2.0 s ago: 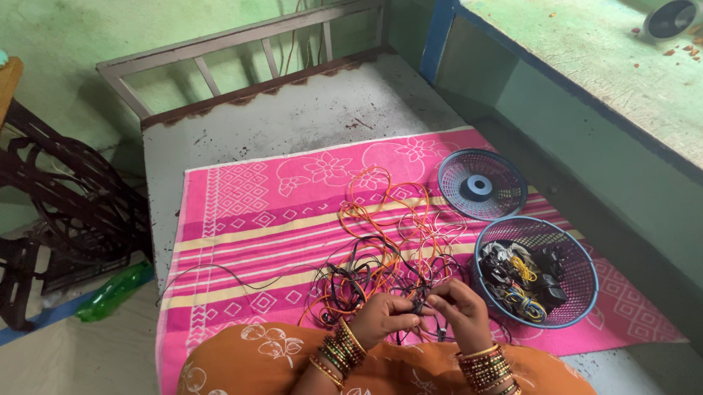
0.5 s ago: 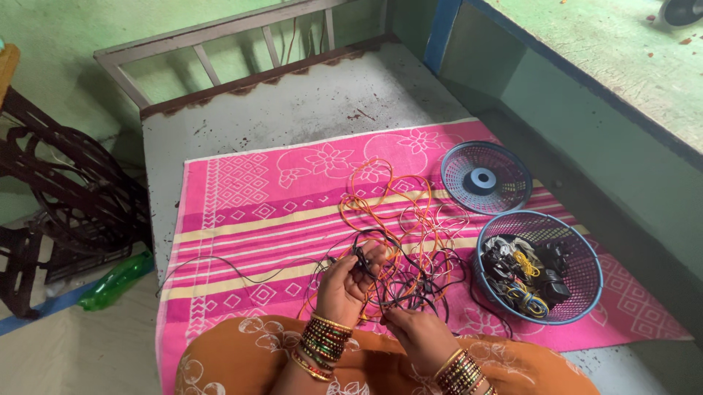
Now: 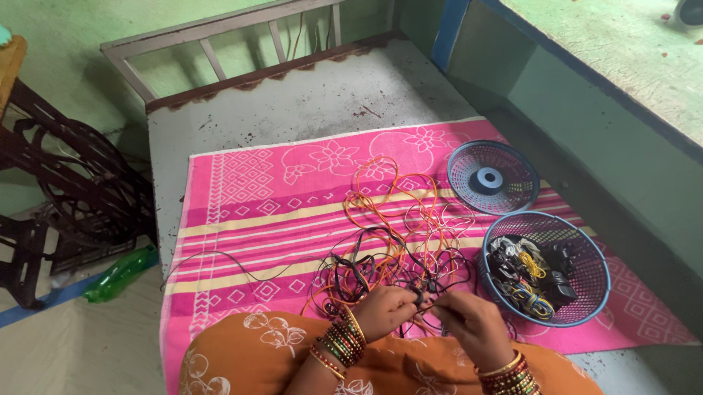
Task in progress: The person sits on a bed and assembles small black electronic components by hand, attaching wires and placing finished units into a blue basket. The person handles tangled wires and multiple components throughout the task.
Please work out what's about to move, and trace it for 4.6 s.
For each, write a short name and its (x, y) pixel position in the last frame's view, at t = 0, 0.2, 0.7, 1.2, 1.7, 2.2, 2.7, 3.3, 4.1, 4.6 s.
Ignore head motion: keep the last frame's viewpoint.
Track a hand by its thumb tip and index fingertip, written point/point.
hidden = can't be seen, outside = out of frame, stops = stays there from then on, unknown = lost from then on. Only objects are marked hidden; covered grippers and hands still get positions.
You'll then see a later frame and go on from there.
black cable coil: (418, 300) (423, 304) (417, 296) (368, 252) (416, 298) (427, 305) (386, 271) (392, 263) (401, 285) (363, 267)
left hand: (416, 307)/(418, 310) (413, 313)/(420, 311) (406, 293)/(425, 305) (371, 258)/(377, 240) (410, 304)/(416, 307) (422, 313)/(434, 328) (374, 265)/(397, 257) (397, 272)/(403, 255) (393, 275)/(403, 294) (347, 261)/(357, 272)
right hand: (435, 312)/(439, 306) (440, 308)/(446, 302) (427, 296)/(421, 300) (397, 330)/(399, 329) (438, 305)/(435, 303) (438, 299)/(437, 301) (414, 305)/(411, 313) (414, 320)/(408, 319) (446, 283)/(444, 287) (428, 301)/(426, 302)

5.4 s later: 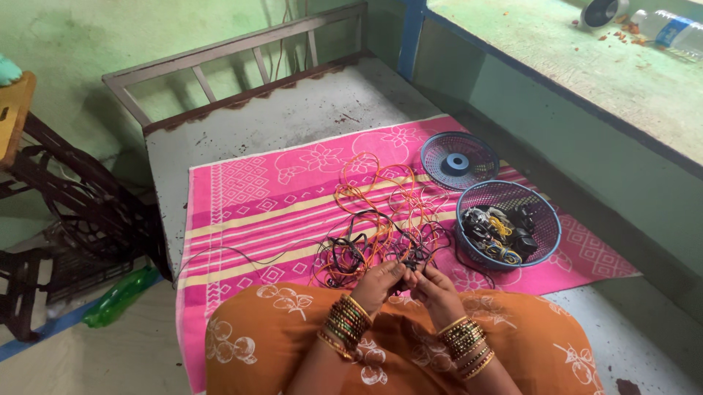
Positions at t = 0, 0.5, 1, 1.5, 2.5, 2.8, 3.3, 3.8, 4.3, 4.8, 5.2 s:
black cable coil: (404, 272) (400, 271) (407, 276) (407, 274) (382, 258) (403, 270) (404, 278) (401, 276) (394, 266) stops
left hand: (399, 264)/(408, 278) (393, 257)/(396, 268) (399, 261)/(401, 272) (401, 260)/(396, 267) (373, 247)/(377, 258) (399, 268)/(395, 259) (398, 272)/(401, 269) (400, 262)/(400, 261) (387, 248)/(386, 247) (389, 252)/(387, 250) (392, 255)/(392, 254)
right hand: (418, 275)/(412, 274) (423, 267)/(411, 268) (420, 268)/(417, 263) (414, 267)/(407, 267) (480, 242)/(475, 247) (509, 237)/(504, 239) (504, 235)/(498, 236) (495, 238)/(489, 242) (400, 300)/(400, 295) (419, 263)/(412, 261) (411, 272)/(406, 269)

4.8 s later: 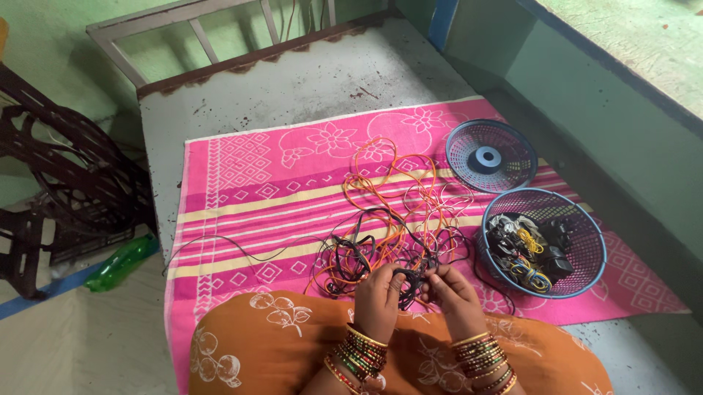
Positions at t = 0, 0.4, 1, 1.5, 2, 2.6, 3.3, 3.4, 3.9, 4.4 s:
black cable coil: (409, 286) (410, 287) (417, 289) (407, 283) (407, 280) (388, 267) (430, 304) (430, 306) (431, 313) (418, 295)
left hand: (402, 271)/(400, 268) (406, 275)/(405, 273) (413, 279)/(410, 274) (400, 270)/(397, 264) (401, 271)/(398, 268) (385, 254)/(383, 250) (420, 305)/(436, 296) (432, 306)/(437, 295) (422, 306)/(426, 301) (420, 282)/(407, 284)
right hand: (435, 278)/(427, 275) (425, 288)/(420, 284) (430, 293)/(414, 289) (422, 296)/(406, 287) (408, 302)/(404, 291) (510, 266)/(506, 265) (540, 264)/(537, 263) (543, 265)/(539, 262) (542, 264)/(539, 262) (512, 265)/(510, 258)

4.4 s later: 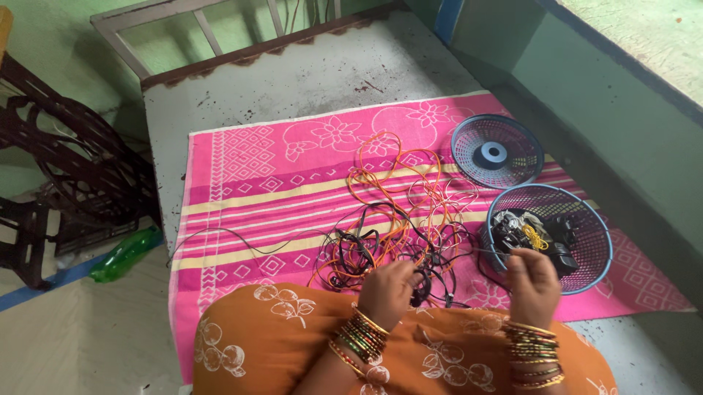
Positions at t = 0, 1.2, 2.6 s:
left hand: (422, 274)/(408, 277) (416, 274)/(412, 265) (413, 276)/(415, 262)
right hand: (514, 258)/(513, 252) (436, 277)/(419, 274) (424, 291)/(417, 275)

